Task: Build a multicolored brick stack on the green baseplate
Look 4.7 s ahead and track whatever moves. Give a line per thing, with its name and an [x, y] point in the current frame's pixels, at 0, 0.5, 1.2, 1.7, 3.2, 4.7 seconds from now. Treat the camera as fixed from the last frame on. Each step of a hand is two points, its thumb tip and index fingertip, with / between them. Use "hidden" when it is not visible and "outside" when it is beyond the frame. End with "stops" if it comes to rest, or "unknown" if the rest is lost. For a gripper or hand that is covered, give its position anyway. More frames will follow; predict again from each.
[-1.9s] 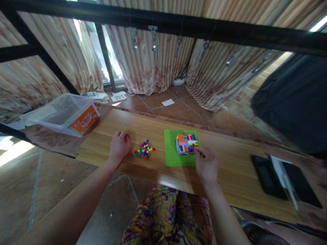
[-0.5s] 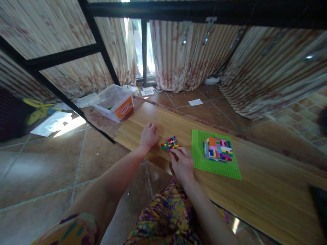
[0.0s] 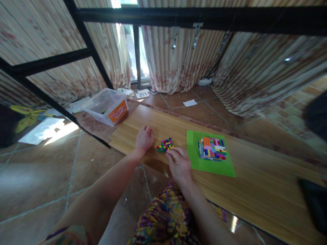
small dark red brick: [167, 152] [231, 161] [226, 153] hidden hidden hidden
right hand: [169, 154]/[166, 154] [231, 162]/[228, 161] [228, 155]/[224, 154] [231, 155]/[232, 151] [176, 158]/[173, 156] [213, 161]/[210, 159]

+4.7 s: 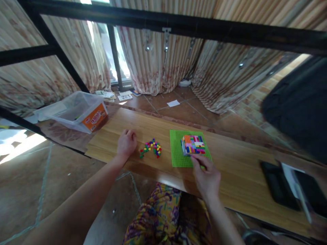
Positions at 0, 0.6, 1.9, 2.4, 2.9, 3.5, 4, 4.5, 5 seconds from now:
small red brick: [191, 155] [204, 149] hidden hidden hidden hidden hidden hidden hidden
small orange-red brick: hidden hidden hidden hidden [155, 157] [164, 154] [182, 157] [161, 155] hidden
right hand: [193, 158]/[191, 156] [206, 150]/[204, 149] [205, 149]/[205, 148] [210, 151]/[208, 149] [157, 159]/[160, 151] [167, 160]/[163, 156] [183, 161]/[181, 158] [163, 158]/[160, 157] [161, 154]/[159, 151]

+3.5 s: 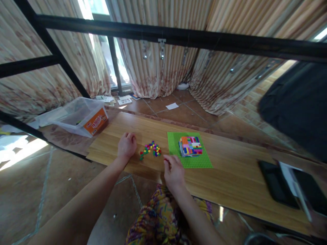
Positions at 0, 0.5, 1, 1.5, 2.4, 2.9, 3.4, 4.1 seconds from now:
small orange-red brick: [163, 155] [181, 158] [161, 157] hidden hidden hidden [161, 154] [161, 154]
right hand: [167, 161]/[162, 157] [182, 162]/[180, 159] [163, 160]/[160, 159] [160, 156]/[158, 153] [156, 156]/[155, 154] [160, 155]/[157, 156] [161, 163]/[157, 163] [160, 167]/[156, 168]

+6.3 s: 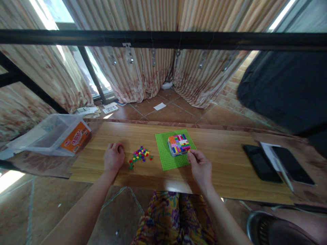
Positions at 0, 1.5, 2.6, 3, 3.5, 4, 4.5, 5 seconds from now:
small yellow brick: [189, 151] [185, 147] [182, 148] hidden hidden hidden hidden hidden
right hand: [189, 153]/[187, 152] [184, 148]/[185, 148] [182, 148]/[185, 147] [174, 161]/[175, 161] [140, 162]/[136, 162] [141, 161]/[137, 162] [143, 161]/[140, 161] [153, 155]/[152, 157]

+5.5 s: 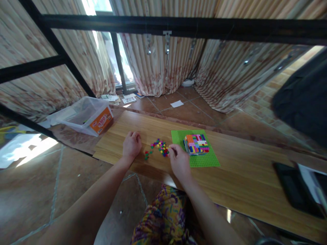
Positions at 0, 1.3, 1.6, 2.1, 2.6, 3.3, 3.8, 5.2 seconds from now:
small pinkish-red brick: [169, 147] [210, 152] [205, 149] [202, 148] hidden hidden hidden hidden
right hand: [170, 148]/[168, 150] [212, 155]/[210, 152] [207, 152]/[204, 150] [204, 149]/[202, 150] [205, 149]/[205, 148] [203, 149]/[206, 147] [187, 160]/[187, 158] [206, 149]/[205, 149]

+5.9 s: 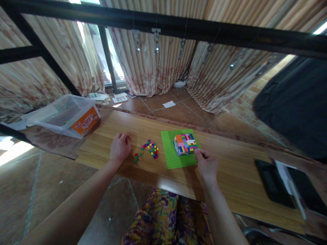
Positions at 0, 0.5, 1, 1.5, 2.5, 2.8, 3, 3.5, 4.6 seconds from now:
small magenta brick: hidden hidden hidden [158, 154] [179, 154] [198, 147] [194, 146] stops
right hand: [195, 149]/[194, 150] [194, 148]/[194, 149] [193, 154]/[191, 156] [162, 156]/[157, 155] [182, 156]/[180, 154] [199, 148]/[198, 147] [196, 147]/[194, 146] stops

